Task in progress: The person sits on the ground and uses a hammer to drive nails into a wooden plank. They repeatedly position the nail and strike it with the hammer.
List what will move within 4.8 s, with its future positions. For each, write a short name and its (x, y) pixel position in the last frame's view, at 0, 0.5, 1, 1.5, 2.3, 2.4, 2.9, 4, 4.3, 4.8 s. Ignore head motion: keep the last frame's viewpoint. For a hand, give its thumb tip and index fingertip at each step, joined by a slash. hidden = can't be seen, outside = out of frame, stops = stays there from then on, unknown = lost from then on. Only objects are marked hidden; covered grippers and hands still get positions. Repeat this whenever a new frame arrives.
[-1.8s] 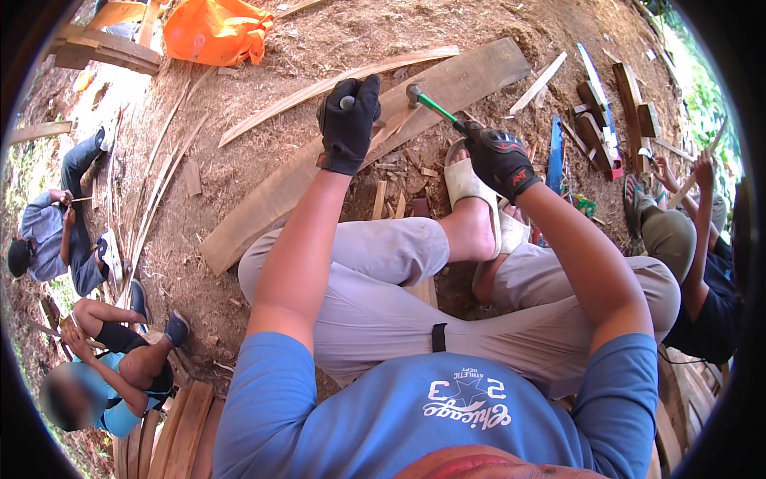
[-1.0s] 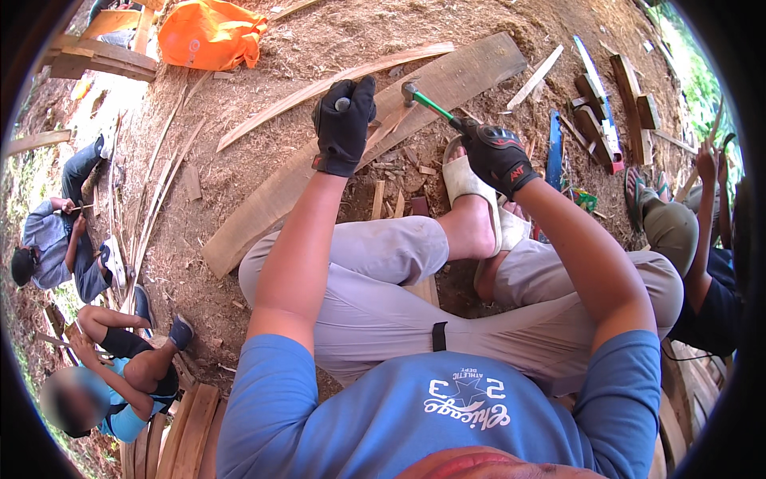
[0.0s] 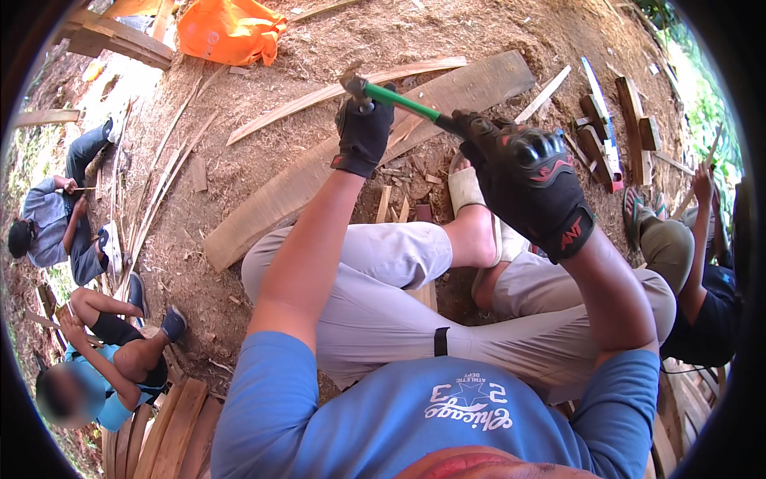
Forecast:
green-handled claw hammer: (413, 107) (455, 125) (459, 123) (460, 124) (421, 93) (406, 72) (422, 86) (460, 123) stops
blue-handled chisel: (364, 110) (362, 111) (366, 112) (367, 113) (372, 109) (375, 107) (368, 108) (346, 117) (364, 110) (368, 109)
left hand: (390, 91)/(387, 110) (385, 84)/(384, 107) (386, 86)/(384, 108) (388, 87)/(385, 110) (393, 90)/(394, 106) (395, 93)/(397, 107) (386, 83)/(392, 100) (294, 83)/(308, 99) (363, 72)/(366, 93) (383, 78)/(384, 99)
right hand: (482, 147)/(466, 118) (481, 153)/(479, 148) (481, 156)/(482, 153) (479, 154)/(480, 152) (490, 137)/(470, 104) (491, 131)/(469, 92) (489, 127)/(474, 100) (488, 158)/(480, 143) stops

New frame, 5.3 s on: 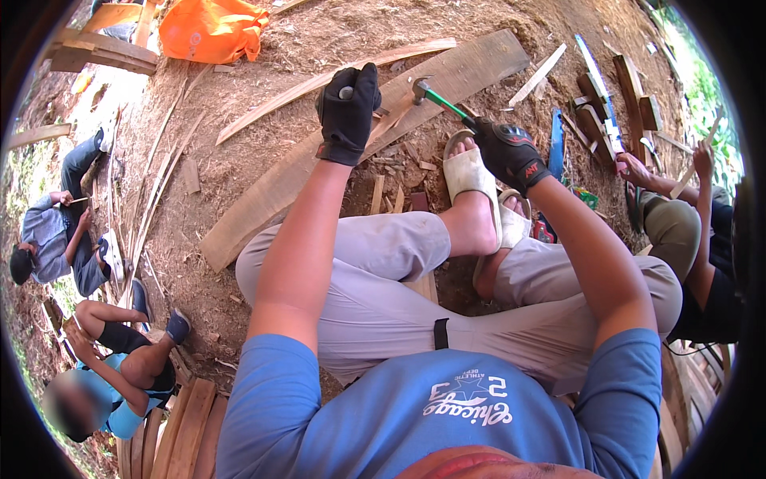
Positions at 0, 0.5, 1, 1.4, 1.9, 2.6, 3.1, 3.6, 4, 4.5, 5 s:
green-handled claw hammer: (450, 107) (449, 102) (395, 97) (384, 71) (388, 88) (484, 91) (484, 98) stops
blue-handled chisel: (354, 99) (355, 100) (338, 102) (355, 96) (352, 94) (346, 88) (346, 85) (340, 88) (349, 92) (340, 97) (349, 96)
left hand: (370, 68)/(372, 90) (371, 68)/(372, 92) (371, 71)/(372, 86) (375, 73)/(378, 94) (375, 71)/(372, 90) (368, 65)/(366, 87) (366, 63)/(361, 85) (370, 63)/(366, 87) (369, 67)/(370, 90) (343, 58)/(350, 81) (365, 65)/(365, 91)
right hand: (481, 140)/(476, 130) (479, 129)/(477, 121) (485, 134)/(461, 103) (483, 117)/(465, 86) (469, 116)/(458, 89) (486, 115)/(493, 116) (492, 218)/(504, 205) (449, 230)/(448, 221) (422, 136)/(402, 109) stops

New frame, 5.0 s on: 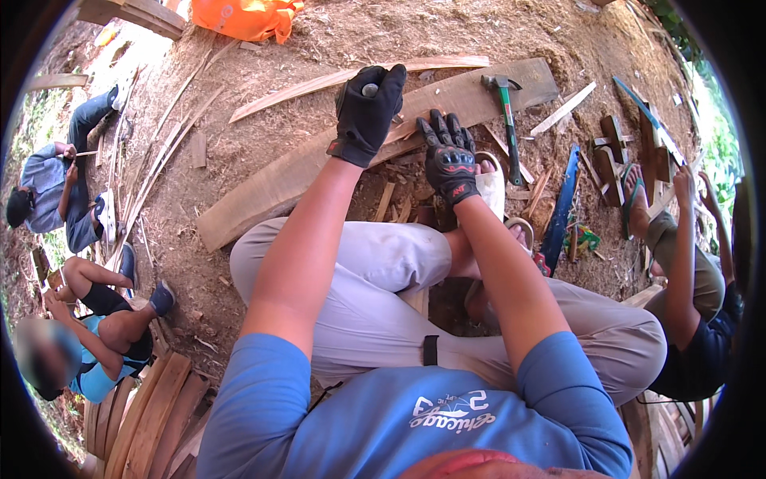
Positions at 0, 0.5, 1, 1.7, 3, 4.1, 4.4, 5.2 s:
green-handled claw hammer: (509, 122) (509, 122) (509, 122) (509, 122) (504, 116) (447, 155) (451, 162) (469, 110)
blue-handled chisel: (376, 98) (381, 102) (384, 103) (371, 110) (373, 108) (382, 108) (384, 113) (378, 109)
left hand: (398, 70)/(394, 96) (405, 74)/(402, 100) (408, 77)/(404, 102) (386, 85)/(383, 109) (402, 85)/(394, 107) (413, 95)/(406, 102) (415, 99)/(404, 101) (411, 93)/(400, 105)
right hand: (434, 149)/(422, 119) (431, 151)/(421, 119) (431, 149)/(420, 119) (431, 149)/(419, 120) (499, 138)/(506, 137) (464, 204)/(470, 194) (465, 196)/(474, 194) (481, 163)/(486, 157)

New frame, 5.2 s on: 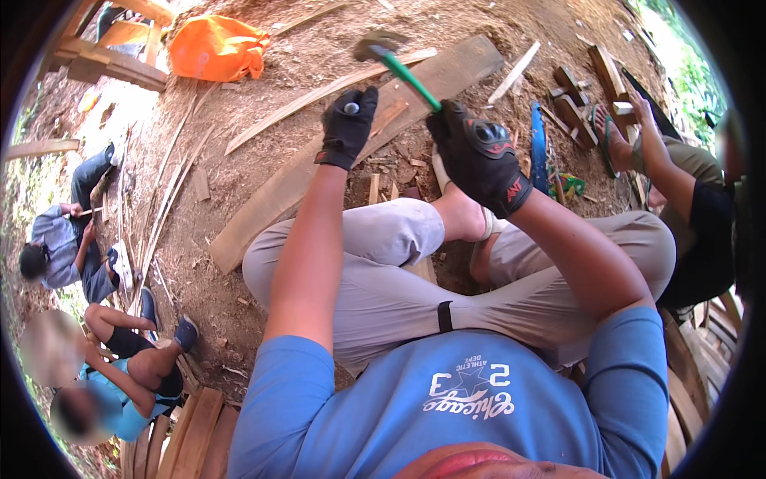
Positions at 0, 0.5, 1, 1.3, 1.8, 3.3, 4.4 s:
green-handled claw hammer: (416, 86) (444, 117) (445, 115) (443, 119) (447, 119) (415, 116) (429, 126)
blue-handled chisel: (352, 110) (365, 105) (321, 120) (333, 99) (343, 103) (344, 102) (350, 98)
left hand: (376, 91)/(370, 104) (383, 90)/(380, 104) (277, 91)/(294, 102) (333, 66)/(339, 90) (360, 81)/(360, 103) (364, 82)/(362, 104) (370, 73)/(369, 96)
right hand: (440, 127)/(445, 123) (458, 134)/(466, 133) (460, 138)/(464, 138) (457, 139)/(463, 139) (458, 138)/(465, 140) (434, 136)/(443, 141) (441, 147)/(447, 147)

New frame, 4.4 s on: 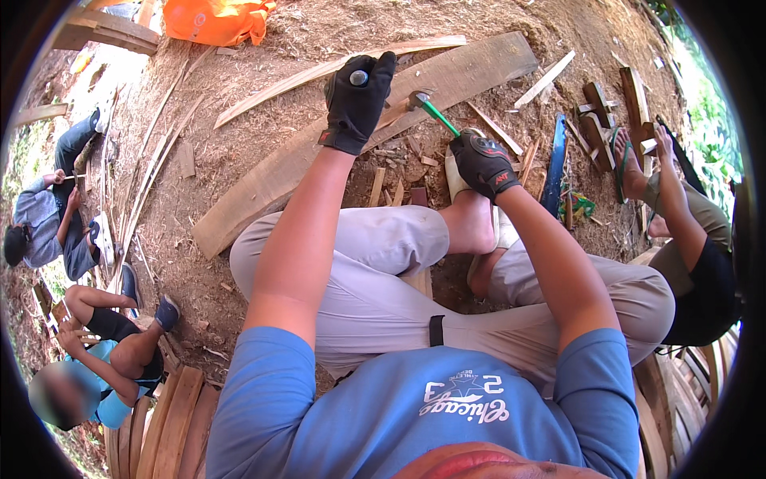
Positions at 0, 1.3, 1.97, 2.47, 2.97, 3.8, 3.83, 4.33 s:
green-handled claw hammer: (444, 121) (471, 67) (437, 102) (444, 78) (437, 92) (451, 121) stops
left hand: (389, 56)/(385, 83) (397, 64)/(391, 88) (404, 67)/(397, 77) (405, 67)/(397, 81) (403, 67)/(396, 76) (394, 63)/(391, 88) (392, 63)/(390, 88) (395, 57)/(390, 83)
right hand: (455, 145)/(460, 145) (485, 110)/(490, 104) (478, 145)/(480, 120) (472, 134)/(482, 127) (470, 143)/(482, 138) (468, 149)/(473, 148) stops

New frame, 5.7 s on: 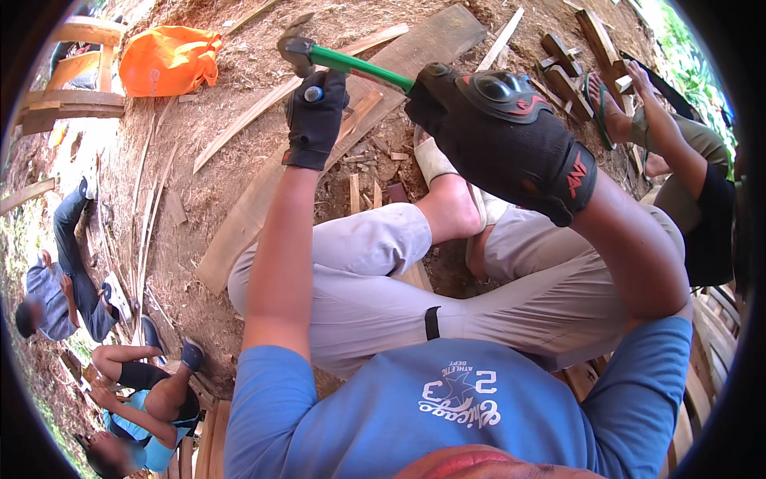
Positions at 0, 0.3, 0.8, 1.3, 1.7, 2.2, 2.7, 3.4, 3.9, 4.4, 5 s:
green-handled claw hammer: (373, 73) (369, 81) (355, 91) (350, 73) (360, 74) (408, 94) (405, 106) stops
blue-handled chisel: (314, 96) (325, 96) (321, 91) (321, 94) (326, 96) (328, 94) (336, 92) (312, 89) (326, 94) stops
left hand: (339, 69)/(344, 87) (349, 72)/(347, 81) (348, 71)/(343, 88) (349, 74)/(347, 91) (350, 73)/(348, 92) (353, 73)/(349, 94) (367, 77)/(356, 94) (336, 68)/(337, 90) (356, 75)/(354, 97) stops
right hand: (423, 115)/(429, 101) (432, 125)/(420, 94) (405, 126)/(413, 110) (413, 128)/(415, 108) (407, 136)/(421, 120) (430, 121)/(435, 120) (430, 126)/(434, 122) (431, 127)/(435, 125) stops

